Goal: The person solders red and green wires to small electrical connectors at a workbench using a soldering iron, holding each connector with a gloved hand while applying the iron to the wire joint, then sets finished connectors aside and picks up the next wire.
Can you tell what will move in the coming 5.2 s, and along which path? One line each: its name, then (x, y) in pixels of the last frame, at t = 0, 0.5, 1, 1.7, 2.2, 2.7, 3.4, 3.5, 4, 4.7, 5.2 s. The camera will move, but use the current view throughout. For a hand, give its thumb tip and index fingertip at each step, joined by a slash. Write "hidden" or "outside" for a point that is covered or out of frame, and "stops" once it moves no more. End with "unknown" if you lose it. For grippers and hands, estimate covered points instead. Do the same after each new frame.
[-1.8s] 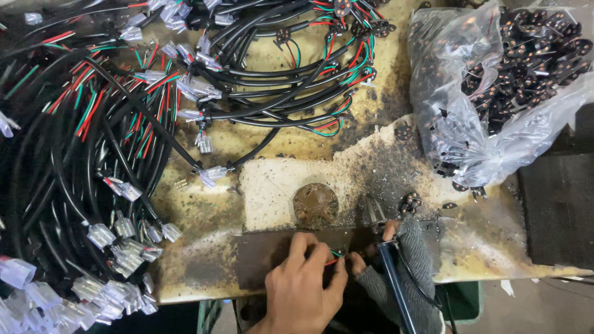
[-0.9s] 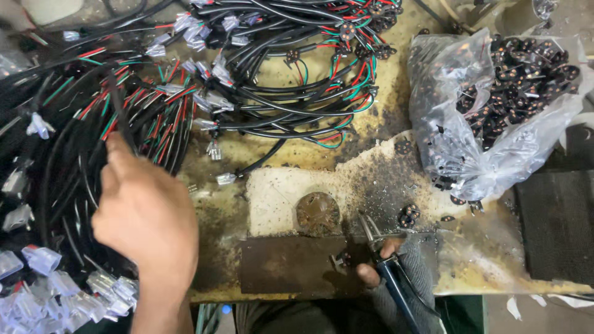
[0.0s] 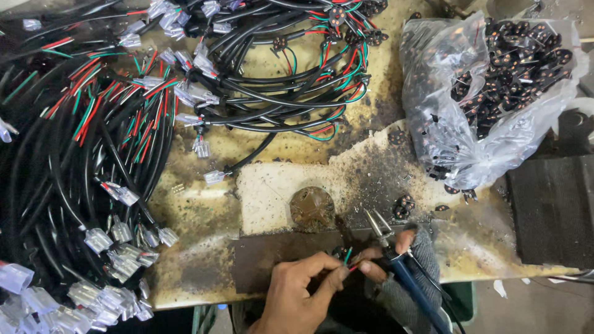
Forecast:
blue-handled soldering iron: (400, 268) (391, 266) (377, 278) (407, 269) (405, 273) (387, 275) (407, 313) (406, 315) (414, 321) (425, 322) (428, 324)
black cable with clear plug: (308, 292) (307, 294) (295, 300) (322, 285) (294, 273) (296, 277) (302, 294) (304, 292) (302, 298) stops
small round black connector: (338, 253) (338, 253) (338, 253) (338, 253) (338, 253) (338, 253) (338, 253) (356, 257) (361, 262) (365, 262) (369, 262)
left hand: (344, 272)/(340, 274) (337, 271)/(332, 267) (322, 276)/(323, 302) (359, 263)/(346, 257) (329, 239)/(321, 241) (337, 246)/(327, 249) (352, 267)/(344, 263) (352, 267)/(342, 262) (361, 271)/(345, 270) (366, 271)/(350, 271) (368, 272)/(352, 272)
right hand: (363, 269)/(391, 252) (356, 269)/(387, 248) (348, 275)/(377, 256) (369, 268)/(399, 250) (371, 268)/(398, 254) (387, 258)/(369, 253) (394, 301)/(404, 290) (380, 318)/(388, 304) (402, 317)/(411, 304) (408, 313)/(409, 317) (407, 307)/(409, 317)

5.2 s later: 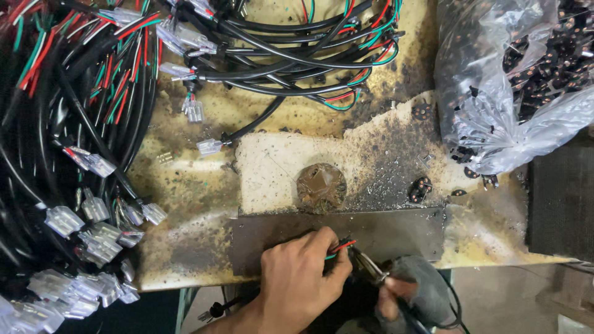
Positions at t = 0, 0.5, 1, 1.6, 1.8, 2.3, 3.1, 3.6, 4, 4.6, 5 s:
blue-handled soldering iron: (400, 300) (410, 290) (393, 288) (390, 290) (394, 292) (394, 284) (388, 266) (382, 263) (381, 254) (373, 255) (373, 258)
black cable with clear plug: (281, 279) (283, 278) (284, 278) (285, 279) (285, 280) (287, 279) (281, 276) (282, 271) (278, 272) (254, 263) (254, 259)
small round black connector: (347, 243) (348, 243) (354, 239) (351, 240) (352, 241) (353, 242) hidden hidden hidden (329, 230) (332, 230)
left hand: (346, 252)/(330, 252) (346, 251)/(331, 251) (347, 250)/(332, 250) (349, 253)/(333, 253) (350, 254)/(334, 254) (352, 251)/(335, 251) (336, 255)/(330, 243) (334, 256)/(332, 245) (336, 261)/(334, 251) (304, 221)/(292, 231) (305, 215)/(290, 226)
right hand: (381, 283)/(382, 293) (390, 283)/(398, 274) (371, 277)/(382, 279) (364, 289)/(371, 281) (368, 287)/(383, 282) (386, 299)/(377, 274) (352, 252)/(383, 246) (372, 252)/(382, 241) (349, 247)/(381, 237) (339, 246)/(371, 236) (338, 260)/(372, 243)

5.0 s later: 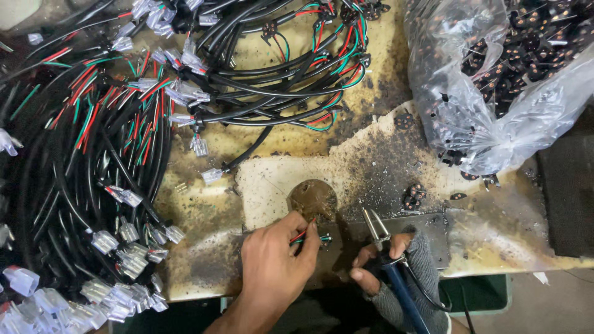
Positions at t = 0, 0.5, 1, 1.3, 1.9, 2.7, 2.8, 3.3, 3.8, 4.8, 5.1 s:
blue-handled soldering iron: (391, 268) (378, 272) (384, 271) (383, 272) (408, 313) (419, 309) (418, 313) (426, 321) (409, 318) (421, 305) (416, 312)
black cable with clear plug: (269, 271) (292, 291) stops
small round black connector: (325, 239) (340, 259) (338, 256) (341, 257) (345, 259) stops
left hand: (315, 227)/(302, 238) (330, 258)/(323, 263) (334, 278)/(329, 276) (337, 269)/(328, 266) (349, 268)/(333, 272) (351, 269)/(335, 273) (351, 269)/(335, 272) (348, 270)/(333, 272) (346, 268)/(333, 268) stops
right hand: (355, 271)/(388, 253) (344, 273)/(370, 256) (391, 245)/(383, 258) (390, 247)/(380, 253) (392, 307)/(396, 291) (408, 289)/(421, 275) (393, 304)/(401, 286) (404, 297)/(408, 293) (387, 319)/(393, 300) (415, 287)/(425, 276) (395, 306)/(400, 289)

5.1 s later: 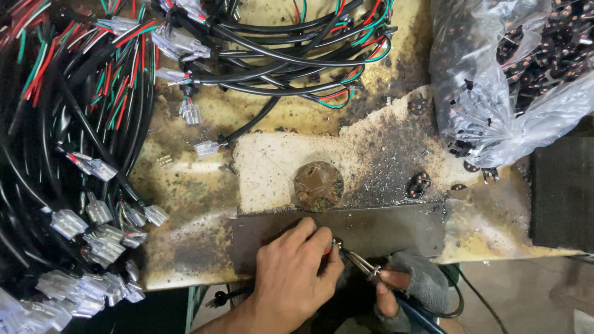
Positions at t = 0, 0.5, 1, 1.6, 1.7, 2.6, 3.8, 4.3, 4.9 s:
blue-handled soldering iron: (399, 295) (408, 293) (449, 249) (461, 248) (465, 241) (449, 234) (365, 260) (420, 232) (395, 245)
black cable with clear plug: (278, 276) (277, 276) (279, 276) (283, 272) (283, 271) (282, 272) (261, 283) (256, 284) (298, 271)
small round black connector: (337, 244) (337, 246) (336, 242) (339, 236) (338, 235) (337, 235) (308, 247) (299, 246) (347, 236)
small round black connector: (421, 180) (421, 180) (421, 180) (414, 214) (418, 213) (419, 204) hidden hidden (361, 238)
left hand: (336, 250)/(322, 251) (337, 254)/(321, 254) (337, 246)/(323, 246) (339, 242)/(326, 242) (339, 240)/(326, 239) (338, 240)/(324, 239) (306, 257)/(295, 255) (297, 252)/(285, 255) (344, 246)/(333, 245)
right hand: (379, 289)/(386, 273) (398, 274)/(406, 271) (410, 224)/(438, 223) (412, 235)/(457, 229) (418, 225)/(463, 216) (437, 205)/(442, 187) (389, 225)/(376, 235) (413, 222)/(395, 232) (361, 242)/(394, 225)

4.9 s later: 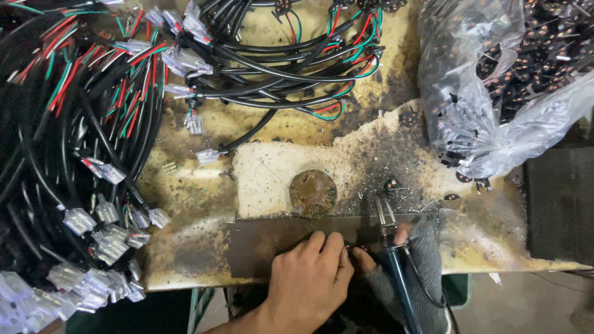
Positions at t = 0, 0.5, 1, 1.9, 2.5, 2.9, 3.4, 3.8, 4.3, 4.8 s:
blue-handled soldering iron: (394, 258) (391, 255) (392, 244) (399, 245) (391, 256) (397, 250) (390, 258) (393, 261) (384, 268) (409, 299)
black cable with clear plug: (297, 281) (294, 282) (226, 182) (242, 47) stops
black cable with clear plug: hidden hidden hidden (221, 189) (286, 280) (297, 286) (293, 284) (265, 264) (272, 278) (280, 285)
small round black connector: (346, 248) (345, 243) (345, 135) hidden hidden hidden hidden hidden hidden hidden
small round black connector: (359, 249) (357, 243) (353, 236) hidden hidden hidden hidden hidden hidden hidden
left hand: (343, 257)/(332, 256) (340, 260)/(330, 259) (282, 195)/(293, 160) (239, 245)/(234, 218) (348, 267)/(343, 250) (346, 260)/(341, 251) (337, 259)/(331, 252) (305, 225)/(299, 223) (327, 254)/(319, 257) (340, 265)/(335, 261)
right hand: (361, 254)/(394, 237) (356, 249)/(389, 235) (355, 241)/(391, 226) (378, 238)/(400, 225) (363, 247)/(391, 232) (361, 250)/(391, 234) (356, 249)/(390, 239) (360, 259)/(386, 236) (353, 270)/(377, 250) (392, 283)/(404, 272)

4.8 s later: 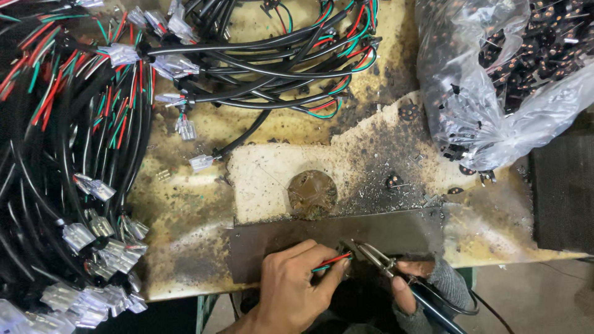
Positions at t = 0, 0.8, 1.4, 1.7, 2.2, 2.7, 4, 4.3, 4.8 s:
blue-handled soldering iron: (414, 292) (412, 306) (417, 304) (411, 312) (411, 312) (427, 303) (396, 300) (401, 282) (395, 258)
black cable with clear plug: (283, 286) (292, 284) (295, 285) (295, 285) (296, 282) (296, 282) (298, 284) (297, 279) (297, 279)
small round black connector: hidden (352, 253) (353, 255) (353, 254) (354, 254) (353, 252) (354, 252) (352, 250) (341, 245)
left hand: (343, 263)/(338, 259) (349, 263)/(339, 259) (350, 266)/(339, 261) (352, 265)/(340, 261) (352, 266)/(340, 261) (352, 263)/(339, 259) (354, 264)/(341, 259) (353, 260)/(339, 256) (338, 251)/(331, 246)
right hand: (397, 276)/(408, 265) (391, 288)/(389, 283) (392, 280)/(398, 274) (395, 304)/(398, 299) (392, 309)/(397, 300) (417, 283)/(426, 275) (384, 309)/(369, 290) (378, 271)/(379, 264) (361, 254)/(388, 243)

